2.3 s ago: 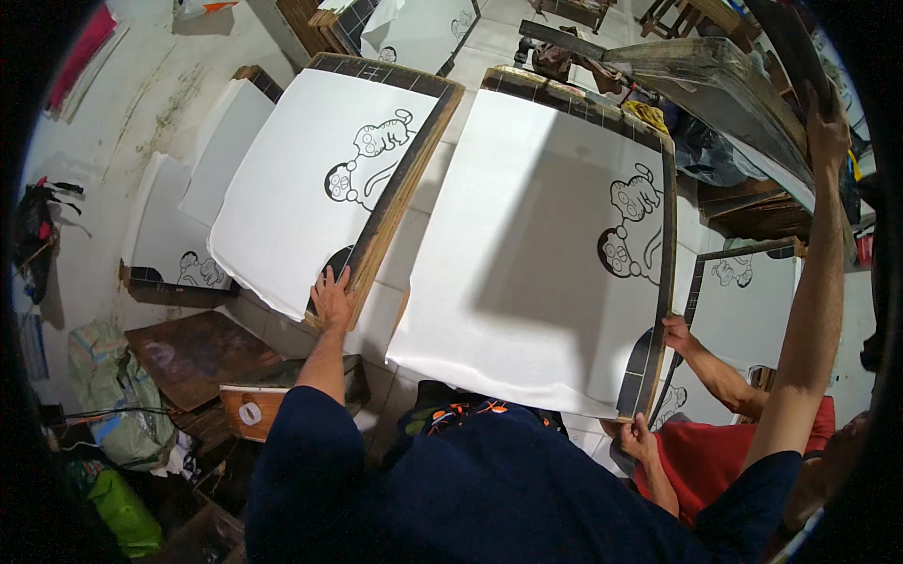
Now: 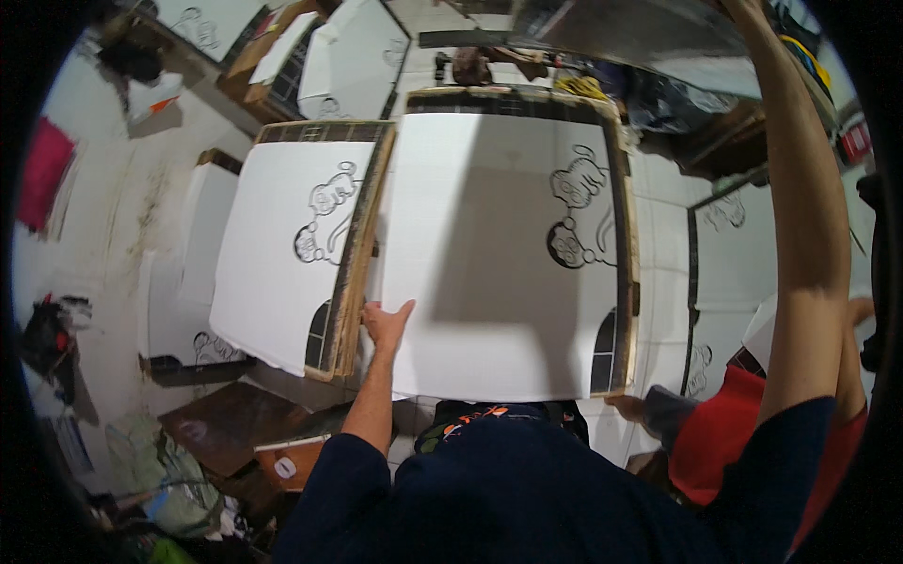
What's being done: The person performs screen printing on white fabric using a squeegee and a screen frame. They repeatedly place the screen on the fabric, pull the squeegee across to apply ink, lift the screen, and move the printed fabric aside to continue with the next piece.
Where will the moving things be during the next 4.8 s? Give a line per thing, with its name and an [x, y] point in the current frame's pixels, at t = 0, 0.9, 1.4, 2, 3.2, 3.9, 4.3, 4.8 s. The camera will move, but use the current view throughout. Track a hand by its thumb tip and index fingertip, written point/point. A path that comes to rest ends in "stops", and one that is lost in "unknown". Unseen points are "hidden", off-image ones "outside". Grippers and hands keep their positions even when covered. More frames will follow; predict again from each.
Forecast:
wooden screen printing frame: [649, 35] [600, 215] [600, 215] [600, 215] [601, 216] [596, 212] [607, 203] [641, 69]
dark ink-stained squeegee: hidden [590, 214] [571, 140] [579, 283] [586, 270] [576, 168] [607, 256] outside
left hand: [411, 304]/[377, 304] [526, 319]/[489, 299] [527, 329]/[493, 285] [528, 316]/[498, 274] [528, 311]/[491, 267] [517, 321]/[486, 277] [540, 294]/[496, 248] [350, 312]/[335, 301]

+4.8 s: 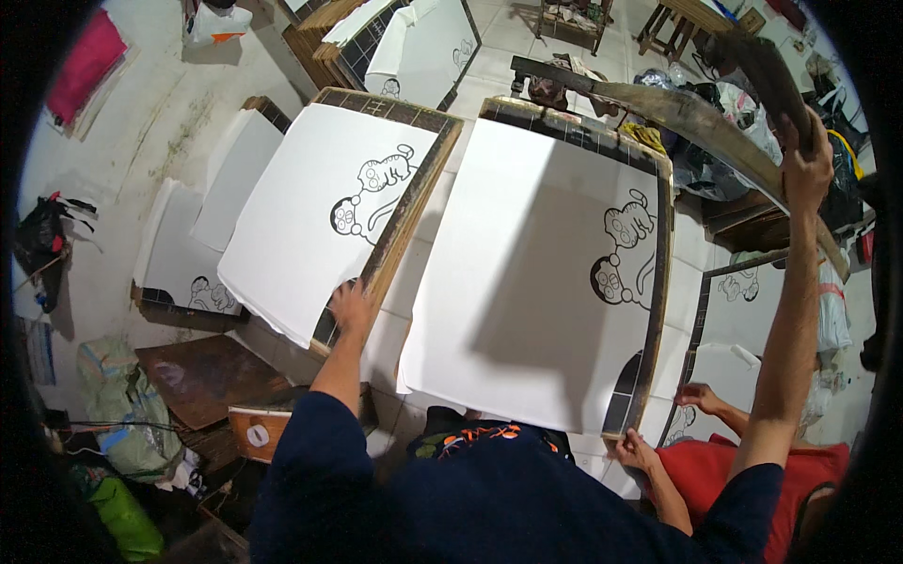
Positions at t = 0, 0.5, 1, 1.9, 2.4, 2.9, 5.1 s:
wooden screen printing frame: [705, 134] [722, 121] [726, 121] [736, 152] [735, 151] [674, 268] [628, 280]
dark ink-stained squeegee: [773, 85] [779, 63] [796, 85] hidden hidden [681, 284] [614, 354]
board with printed white fabric: [332, 219] [333, 215] [451, 270] [529, 294] stops
left hand: [371, 296]/[358, 281] [361, 309]/[374, 275] [564, 375]/[576, 347] [428, 330]/[401, 320] [430, 326]/[392, 309] [574, 286]/[599, 285] [259, 363]/[262, 367]
right hand: [788, 119]/[802, 104] [798, 100]/[811, 77] [799, 98]/[811, 79] [793, 71]/[807, 66] [795, 74]/[806, 69] [687, 301]/[696, 285] [339, 302]/[343, 290]

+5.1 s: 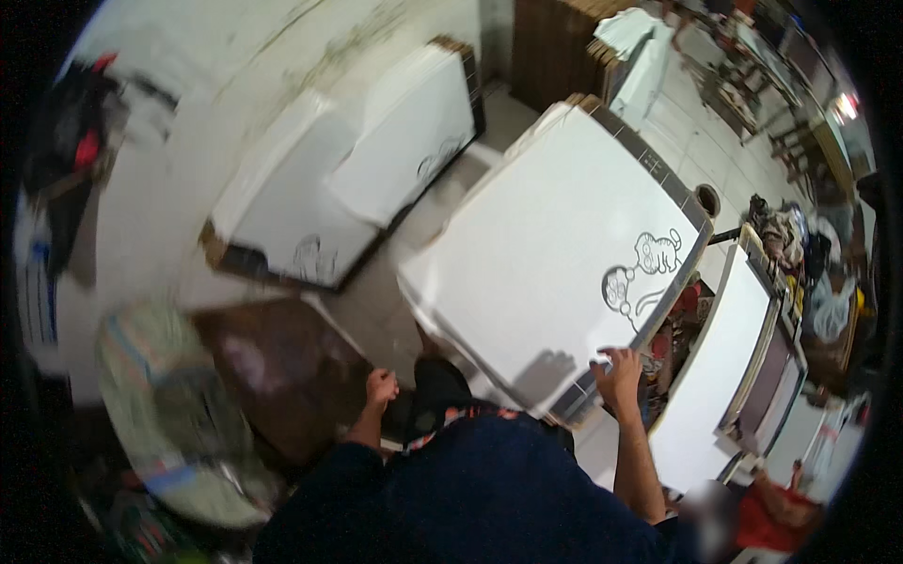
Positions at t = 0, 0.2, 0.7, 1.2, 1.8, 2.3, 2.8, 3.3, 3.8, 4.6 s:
board with creased printed white fabric: [642, 68] [642, 68] [642, 68] [629, 100] [637, 103] [653, 92] outside [592, 132] [571, 226] [569, 254]
left hand: [397, 373]/[395, 376] [359, 273]/[356, 279] [564, 113]/[565, 107] [619, 93]/[602, 83] [635, 90]/[631, 88] [655, 47]/[658, 41] outside [270, 58]/[331, 57] [389, 186]/[394, 197] [526, 267]/[525, 253]
right hand: [595, 361]/[603, 349] [528, 359]/[538, 349] [539, 309]/[553, 305] [486, 308]/[502, 313] [443, 306]/[455, 316] [437, 314]/[448, 320] [517, 191]/[507, 185] [581, 378]/[552, 350] [618, 388]/[598, 384] [585, 436]/[587, 428]

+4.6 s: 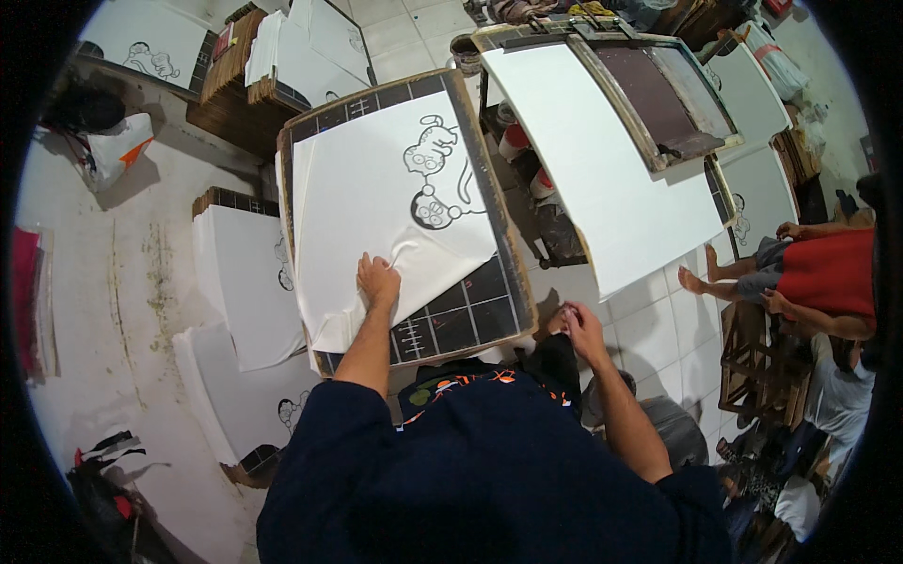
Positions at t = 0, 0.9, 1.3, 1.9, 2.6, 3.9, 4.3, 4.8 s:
dark ink-stained squeegee: [691, 147] [682, 152] [671, 132] [673, 140] [631, 81] [659, 120] [677, 153] [677, 139]
left hand: [391, 268]/[381, 261] [657, 193]/[625, 156] [653, 194]/[625, 160] [654, 196]/[625, 164] [652, 205]/[626, 173] [647, 200]/[625, 167] [646, 190]/[617, 160] [653, 184]/[620, 155]
right hand: [566, 311]/[563, 303] [686, 159]/[680, 137] [674, 134]/[667, 123] [676, 141]/[669, 132] [636, 83]/[628, 72] [661, 126]/[655, 111] [679, 160]/[674, 143] [683, 145]/[675, 130]

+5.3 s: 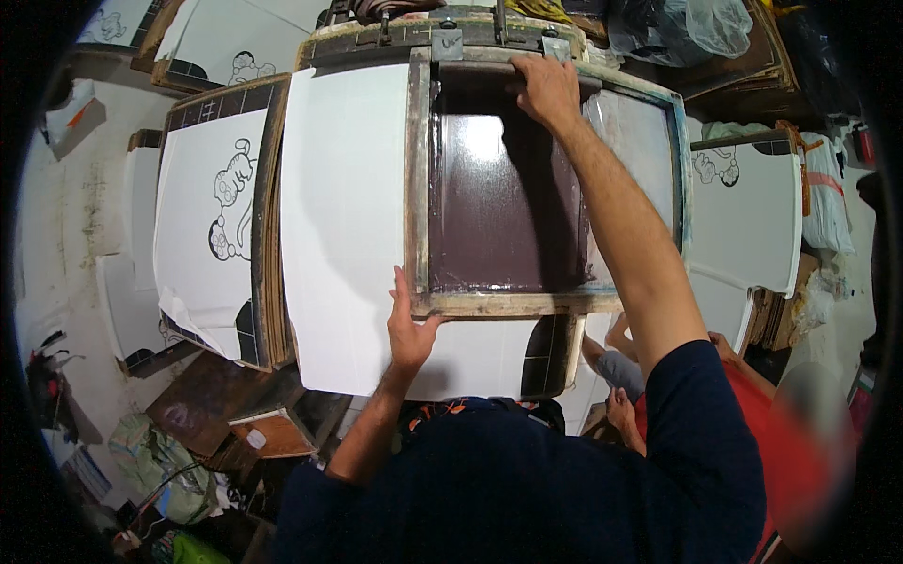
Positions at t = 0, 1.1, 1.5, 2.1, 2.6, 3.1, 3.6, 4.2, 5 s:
wooden screen printing frame: [543, 183] [662, 78] outside outside outside outside outside [586, 91] [542, 188]
dark ink-stained squeegee: [519, 78] outside hidden hidden hidden hidden hidden hidden [512, 257]
board with creased printed white fabric: [216, 226] [216, 226] [215, 218] [211, 225] [386, 267] [430, 228] [432, 226] [434, 221] [416, 237]
left hand: [439, 314]/[394, 266] [304, 186]/[248, 142] [276, 306]/[261, 292] [296, 269]/[281, 221] [371, 318]/[339, 292] [317, 320]/[302, 317] [315, 314]/[294, 311] [320, 298]/[289, 297] [435, 297]/[394, 272]
right hand: [516, 87]/[514, 65] [597, 20]/[701, 16] unknown

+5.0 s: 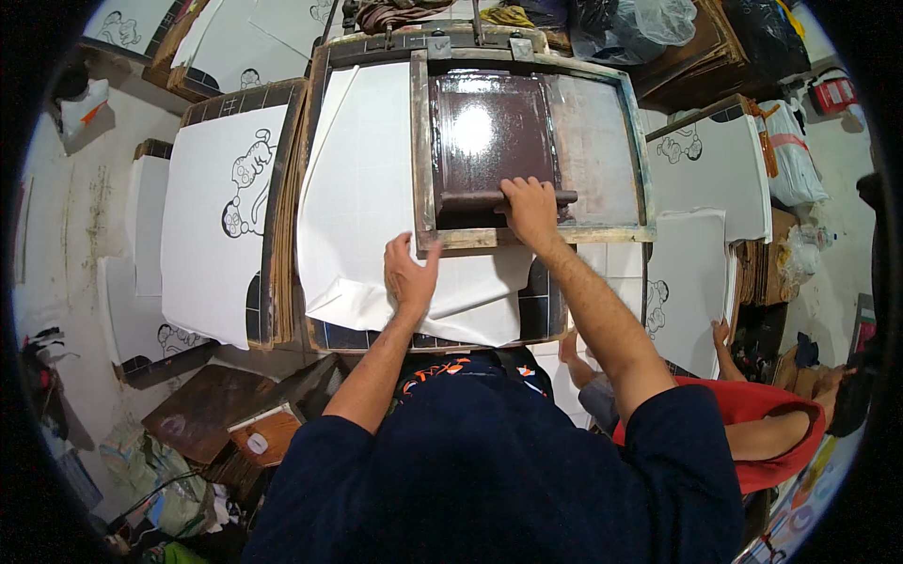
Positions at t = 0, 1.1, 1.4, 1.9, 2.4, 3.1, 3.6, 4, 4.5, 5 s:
wooden screen printing frame: [529, 148] [529, 148] [529, 148] [529, 148] [530, 153] [527, 153] [549, 115] [594, 10] outside outside
dark ink-stained squeegee: [508, 202] [497, 95] [496, 80] [508, 227] [509, 208] [496, 99] [524, 183] outside outside outside
left hand: [442, 248]/[402, 232] [454, 274]/[412, 229] [453, 274]/[411, 229] [453, 263]/[414, 217] [450, 254]/[410, 214] [445, 264]/[407, 225] [464, 210]/[399, 155] [286, 261]/[272, 249] [270, 308]/[271, 272] [278, 291]/[278, 252]
right hand: [500, 207]/[506, 191] [502, 99]/[496, 91] [499, 85]/[490, 70] [513, 242]/[506, 221] [511, 215]/[508, 195] [503, 110]/[495, 89] [520, 186]/[550, 156] outside outside outside

